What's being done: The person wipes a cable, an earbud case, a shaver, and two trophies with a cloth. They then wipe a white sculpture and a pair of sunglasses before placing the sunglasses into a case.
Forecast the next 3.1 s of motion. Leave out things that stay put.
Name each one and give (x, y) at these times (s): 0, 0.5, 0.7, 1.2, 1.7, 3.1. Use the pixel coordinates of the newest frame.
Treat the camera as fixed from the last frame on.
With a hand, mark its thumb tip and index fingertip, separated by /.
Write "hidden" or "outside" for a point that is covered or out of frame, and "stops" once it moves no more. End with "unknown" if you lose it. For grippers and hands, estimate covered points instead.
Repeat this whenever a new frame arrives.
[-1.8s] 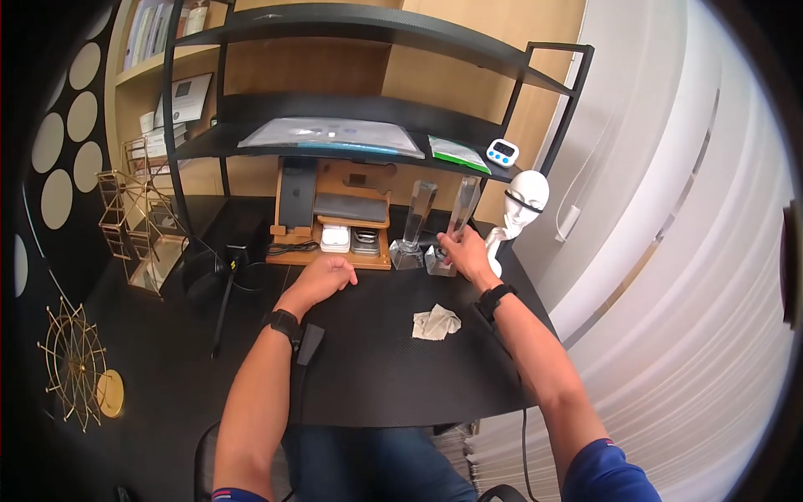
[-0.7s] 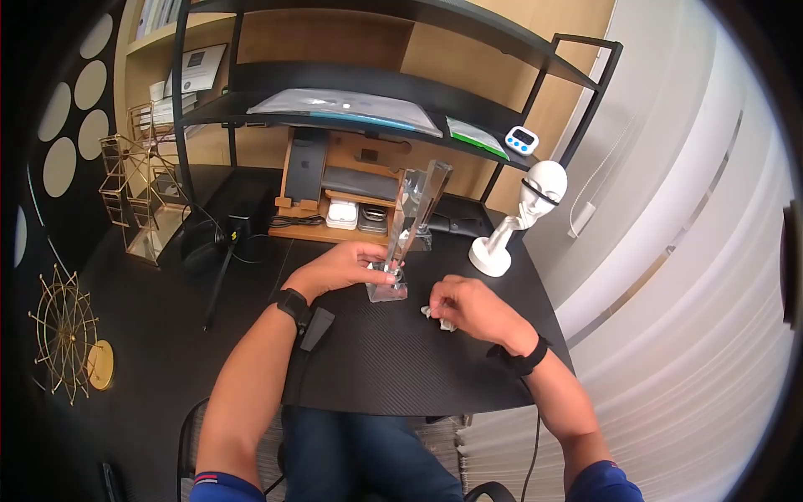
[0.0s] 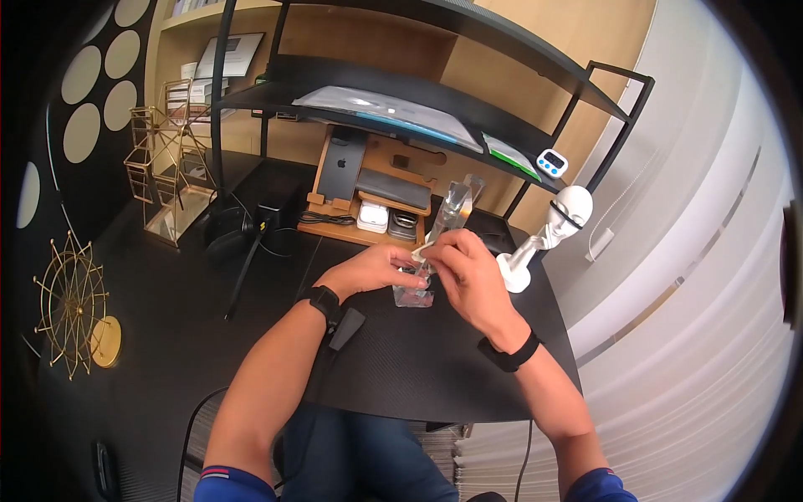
light beige cleaning cloth: (423, 254) (432, 237) (425, 271) (412, 277) (435, 270) (434, 265)
left hand: (422, 285)/(424, 273) (418, 289)/(426, 275) (418, 292)/(427, 275) stops
right hand: (436, 263)/(431, 253) (452, 244)/(445, 235) (441, 286)/(432, 276) (436, 302)/(424, 285) (449, 291)/(445, 275) (452, 288)/(451, 252)

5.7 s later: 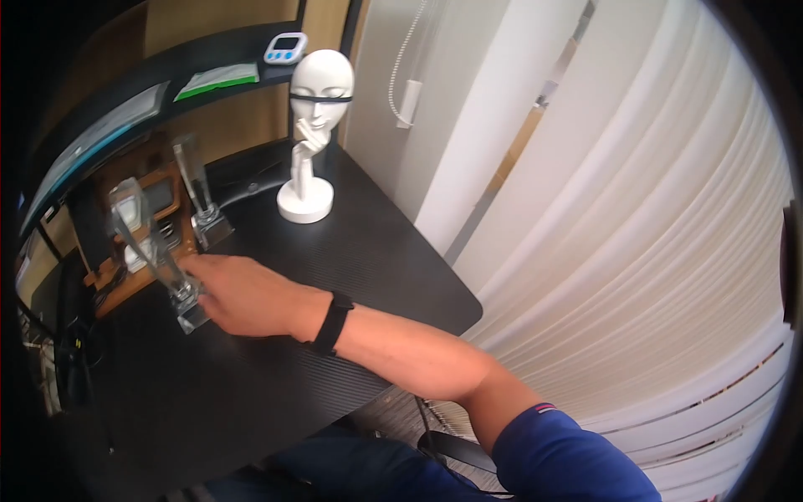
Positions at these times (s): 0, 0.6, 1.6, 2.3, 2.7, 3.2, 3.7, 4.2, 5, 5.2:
tall faceted crystal trophy: (159, 261) (159, 261) (164, 258) (170, 256) (167, 257) (168, 262) (170, 261) (171, 262) stops
light beige cleaning cloth: hidden (190, 281) (186, 279) (175, 258) (172, 256) (173, 254) (171, 282) (172, 280) (173, 272) (164, 253)
left hand: outside (160, 301)/(160, 298) (175, 301)/(168, 285) (189, 320)/(179, 280) (197, 328)/(178, 275) (201, 330)/(181, 277) (198, 332)/(181, 275) (195, 335)/(177, 273) (199, 330)/(187, 280) (197, 329)/(186, 280)
right hand: (205, 301)/(185, 267) (201, 302)/(180, 264) (201, 304)/(179, 264) (203, 295)/(173, 253) (199, 294)/(170, 251) (202, 292)/(172, 248) (210, 301)/(175, 261) (210, 297)/(176, 260) (208, 303)/(170, 258) (205, 298)/(165, 233)

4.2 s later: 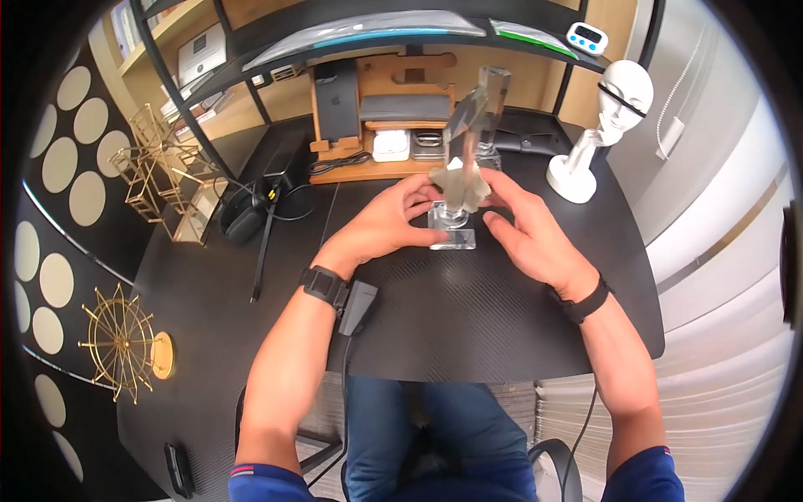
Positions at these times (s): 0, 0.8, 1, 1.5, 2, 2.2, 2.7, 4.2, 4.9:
tall faceted crystal trophy: (459, 169) (459, 179) (458, 175) (459, 181) (459, 184) (459, 187) (461, 180) (460, 181) (457, 174)
light beige cleaning cloth: (460, 186) (496, 171) (503, 148) (528, 118) (488, 147) (511, 117) (507, 106) (509, 214) (489, 230)
left hand: (446, 244)/(445, 182) (454, 241)/(452, 193) (451, 240)/(451, 192) (456, 245)/(457, 198) (457, 244)/(456, 204) (456, 247)/(458, 204) (457, 246)/(462, 207) (443, 247)/(460, 199) (453, 262)/(436, 223)
right hand: (494, 219)/(473, 170) (495, 223)/(476, 166) (499, 218)/(490, 142) (513, 215)/(490, 132) (482, 235)/(448, 167) (494, 214)/(467, 140) (512, 201)/(505, 109) (517, 207)/(507, 198) (479, 238)/(475, 225)

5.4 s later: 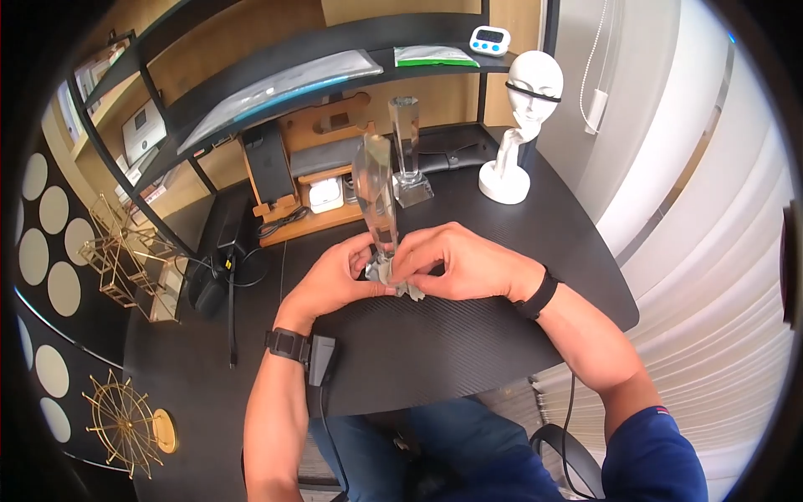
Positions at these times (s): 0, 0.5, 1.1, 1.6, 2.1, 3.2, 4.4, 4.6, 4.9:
tall faceted crystal trophy: (380, 213) (398, 213) (442, 195) (488, 157) (465, 154) (449, 142) stops
light beige cleaning cloth: (403, 282) (445, 276) (461, 269) stops
left hand: (397, 293)/(395, 246) (396, 286)/(385, 250) (391, 283)/(390, 232) (385, 271)/(392, 237) (379, 265)/(387, 238) stops
right hand: (417, 281)/(397, 281) (445, 245)/(443, 241) (403, 247)/(415, 230) (454, 193)/(474, 193) (461, 206)/(481, 189) (463, 214)/(464, 198) (490, 164)/(517, 151) (493, 162)/(515, 151) (492, 171)/(513, 165)

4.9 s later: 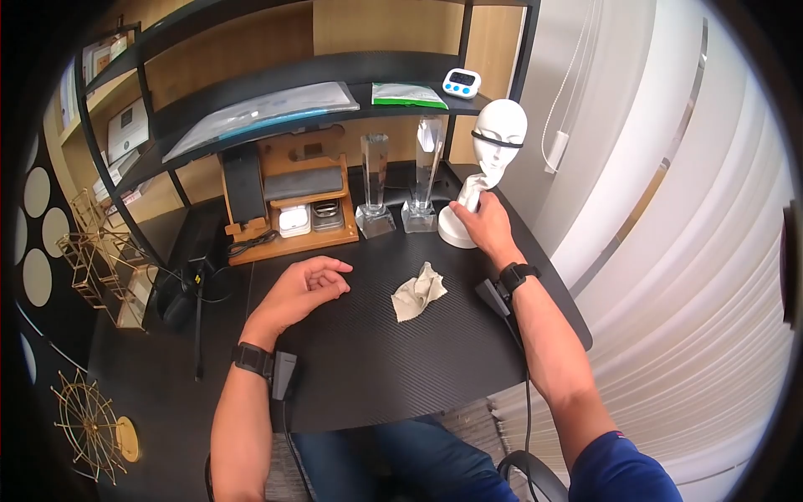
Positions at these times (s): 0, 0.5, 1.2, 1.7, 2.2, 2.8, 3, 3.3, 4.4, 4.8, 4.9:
light beige cleaning cloth: (418, 292) (418, 292) (418, 292) (418, 292) (407, 285) (307, 125) (313, 127) (346, 132) (373, 127) (330, 145) (331, 146)
white face sculpture: (486, 174) (497, 180) (376, 213) (353, 232) (355, 231) (353, 231) (355, 232) (356, 234) (356, 230) (356, 236) (355, 238)
left hand: (341, 289)/(351, 272) (339, 285)/(349, 270) (332, 267)/(333, 232) (352, 290)/(347, 252) (354, 304)/(357, 266) (355, 297)/(358, 265) (353, 296)/(357, 267) (352, 295)/(354, 278) (353, 300)/(355, 271) stops
right hand: (453, 207)/(473, 202) (463, 205)/(481, 201) (351, 260)/(372, 253) (358, 293)/(350, 263) (411, 278)/(413, 265) (347, 149)/(337, 142) (355, 159)/(347, 155) (364, 176)/(356, 173) (380, 157)/(374, 157) (331, 182)/(332, 176) (328, 182)/(328, 175)

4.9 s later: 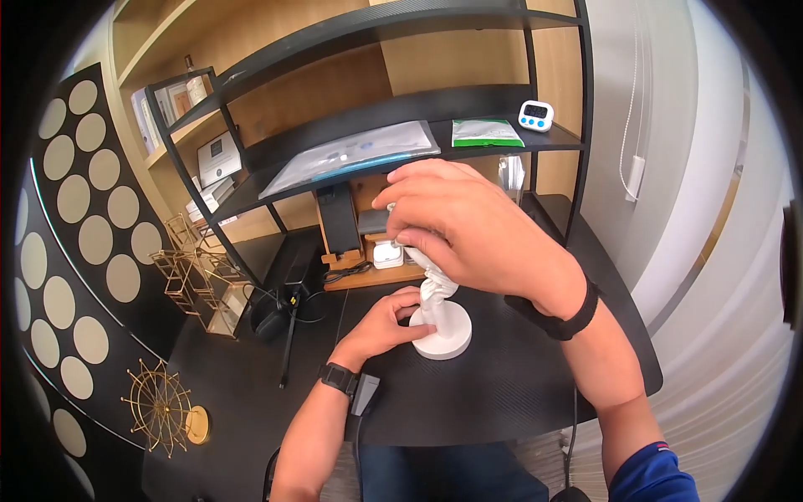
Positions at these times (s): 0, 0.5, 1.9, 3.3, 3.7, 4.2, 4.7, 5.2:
light beige cleaning cloth: (394, 223) (413, 181) (395, 185) (399, 205) (413, 190) (426, 188) (428, 188) (410, 223)
right hand: (408, 232)/(408, 226) (432, 175)/(440, 184) (406, 189)/(414, 185) (406, 212)/(409, 201) (418, 189)/(413, 181) (427, 189)/(416, 176) (426, 190)/(417, 175) (429, 227)/(411, 169)

